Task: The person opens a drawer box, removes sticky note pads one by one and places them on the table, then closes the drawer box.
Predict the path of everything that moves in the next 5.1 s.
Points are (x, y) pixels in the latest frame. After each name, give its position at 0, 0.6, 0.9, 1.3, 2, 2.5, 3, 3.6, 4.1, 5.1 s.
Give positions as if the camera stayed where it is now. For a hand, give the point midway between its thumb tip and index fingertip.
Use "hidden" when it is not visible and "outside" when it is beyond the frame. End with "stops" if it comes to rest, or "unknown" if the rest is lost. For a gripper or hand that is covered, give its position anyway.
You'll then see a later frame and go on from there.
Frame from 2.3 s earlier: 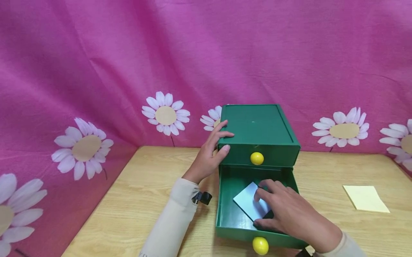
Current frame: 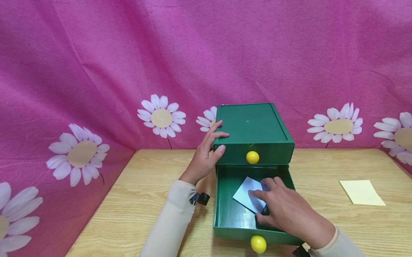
light blue sticky note pad: (248, 194) (249, 193) (248, 193) (248, 190) (257, 185) (267, 183) (282, 179) (298, 176) (311, 172) (327, 165)
right hand: (254, 202) (254, 200) (254, 199) (254, 196) (262, 190) (272, 187) (286, 184) (301, 181) (313, 177) (325, 168)

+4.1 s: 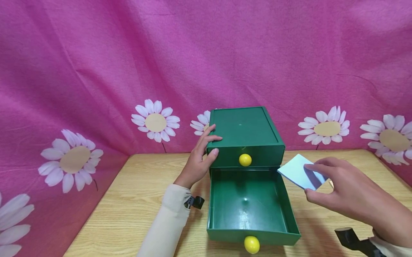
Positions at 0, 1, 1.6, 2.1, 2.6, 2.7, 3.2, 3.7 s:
light blue sticky note pad: (301, 173) (316, 165) (317, 171) (316, 178) (315, 183) (315, 184) (314, 189) (314, 190)
right hand: (303, 178) (314, 168) (317, 175) (317, 184) unknown

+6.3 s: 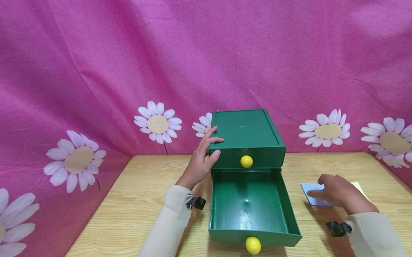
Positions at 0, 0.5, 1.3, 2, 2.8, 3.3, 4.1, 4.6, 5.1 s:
green drawer with yellow knob: (250, 212) (250, 212) (250, 212) (250, 212) (250, 212) (250, 211) (250, 211) (250, 207) (249, 201)

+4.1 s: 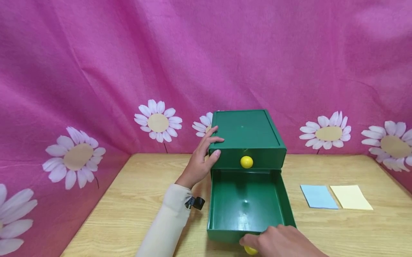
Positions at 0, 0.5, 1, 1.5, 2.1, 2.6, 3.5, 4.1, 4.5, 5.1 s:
green drawer with yellow knob: (249, 212) (249, 208) (249, 202) (248, 194) (247, 188) (245, 184) (244, 183) (244, 179) stops
right hand: outside (247, 248) (247, 232) (247, 213) (245, 202) (244, 196) (244, 187) (243, 184) stops

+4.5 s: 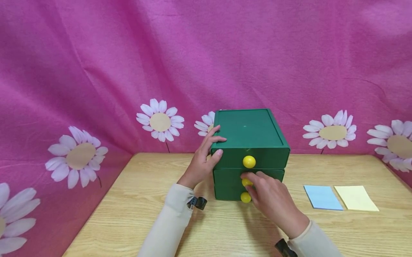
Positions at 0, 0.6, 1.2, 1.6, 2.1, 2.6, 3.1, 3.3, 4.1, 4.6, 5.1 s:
right hand: (246, 183) (244, 182) (245, 182) (246, 181) (245, 182) (246, 181) (247, 181) (247, 181) (250, 181) (253, 187) (250, 194)

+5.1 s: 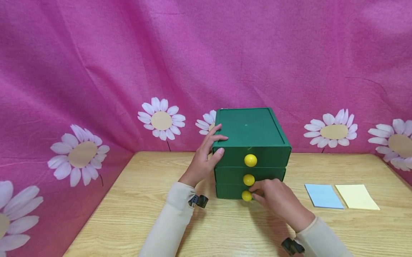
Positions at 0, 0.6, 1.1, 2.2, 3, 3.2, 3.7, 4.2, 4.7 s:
right hand: (251, 193) (247, 196) (247, 197) (248, 196) (247, 198) (247, 199) stops

